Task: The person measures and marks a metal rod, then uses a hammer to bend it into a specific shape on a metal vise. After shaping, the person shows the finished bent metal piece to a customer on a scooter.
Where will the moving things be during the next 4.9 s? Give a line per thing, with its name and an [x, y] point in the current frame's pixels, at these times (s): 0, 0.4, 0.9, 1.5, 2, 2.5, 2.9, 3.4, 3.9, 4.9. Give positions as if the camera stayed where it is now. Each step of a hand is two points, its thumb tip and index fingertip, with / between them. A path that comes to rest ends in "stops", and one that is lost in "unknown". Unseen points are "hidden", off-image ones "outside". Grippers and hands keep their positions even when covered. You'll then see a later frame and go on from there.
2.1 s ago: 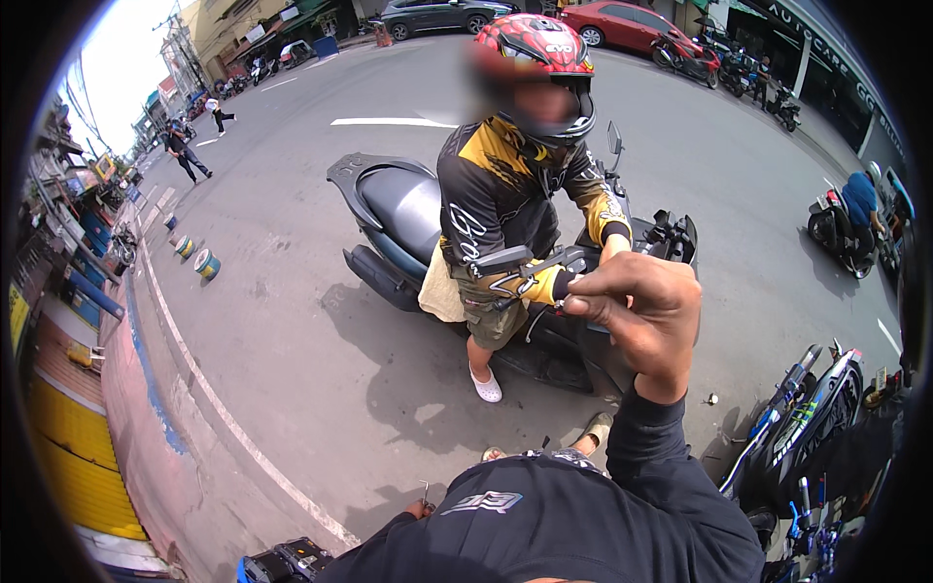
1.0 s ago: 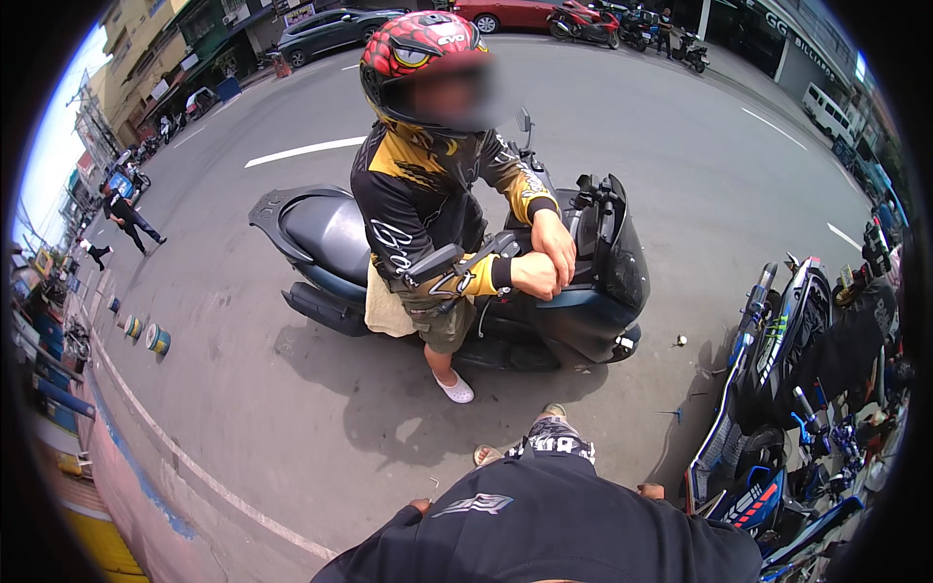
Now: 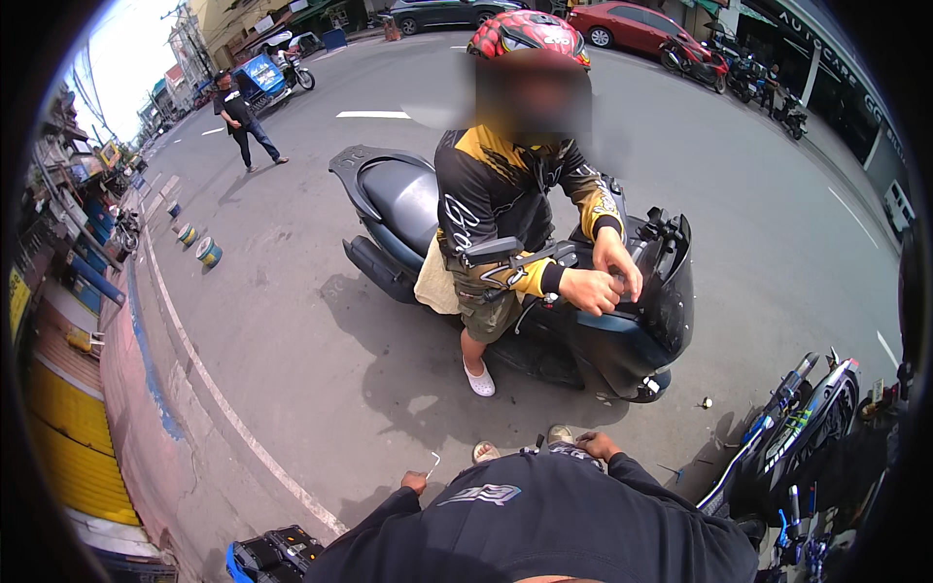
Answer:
long flat metal bar with bent end: [430, 471] [463, 418] [512, 412] [544, 376] [543, 383] [544, 397] [542, 396] [550, 395] [561, 402] [563, 391]
small bent metal bracket: hidden hidden [500, 380] [484, 387] [514, 367] [521, 384] [524, 379] [538, 379] [559, 387] [566, 380]
left hand: [430, 472]/[424, 476] [461, 418]/[458, 417] [498, 390]/[493, 375] [464, 400]/[490, 373] [517, 381]/[516, 354] [526, 397]/[520, 373] [533, 393]/[522, 367] [549, 394]/[535, 367] [572, 401]/[554, 373] [581, 392]/[561, 365]
right hand: [573, 444]/[577, 442] [571, 430]/[568, 421] [537, 434]/[522, 431] [595, 392]/[587, 391] [592, 404]/[584, 408] [587, 412]/[579, 417] [582, 413]/[573, 423] [581, 405]/[581, 417] [591, 413]/[586, 421] [589, 398]/[582, 414]

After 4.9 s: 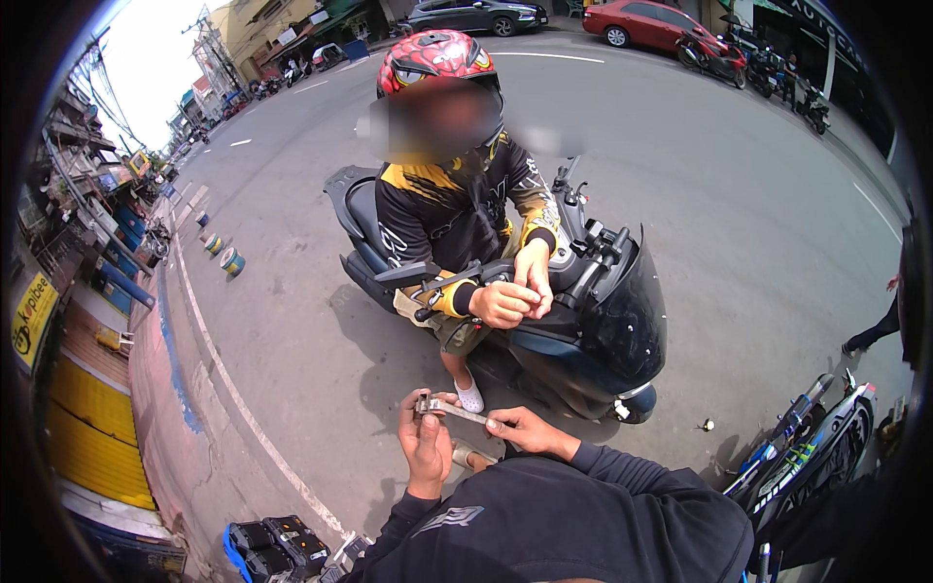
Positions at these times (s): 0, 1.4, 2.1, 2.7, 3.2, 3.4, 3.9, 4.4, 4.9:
long flat metal bar with bent end: [465, 414] [475, 408] [480, 407] [493, 416] [493, 413] [489, 416] [490, 407] [487, 422] [487, 414]
small bent metal bracket: [424, 405] [438, 404] [439, 404] [452, 411] [454, 412] [451, 412] [436, 409] [447, 415] [444, 418]
left hand: [433, 420]/[428, 390] [446, 417]/[442, 390] [443, 419]/[442, 390] [457, 424]/[456, 395] [458, 426]/[454, 398] [458, 424]/[454, 397] [442, 422]/[440, 395] [460, 430]/[454, 401] [448, 431]/[443, 401]
right hand: [489, 425]/[489, 438] [497, 424]/[491, 428] [502, 422]/[497, 427] [507, 429]/[502, 436] [506, 427]/[502, 433] [503, 431]/[500, 437] [510, 423]/[504, 431] [505, 432]/[501, 437] [504, 432]/[498, 438]

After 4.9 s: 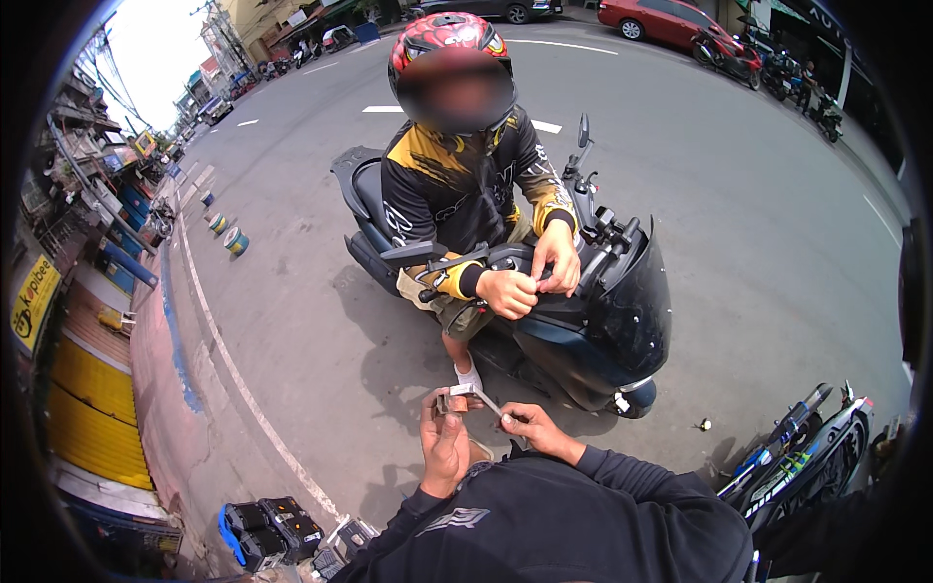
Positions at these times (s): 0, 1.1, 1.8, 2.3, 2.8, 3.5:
long flat metal bar with bent end: [487, 401] [483, 419] [495, 419] [484, 417] [495, 406] [493, 419]
left hand: [447, 417]/[443, 386] [459, 426]/[451, 395] [461, 431]/[462, 394] [449, 418]/[449, 389] [447, 421]/[446, 388] [464, 426]/[461, 394]

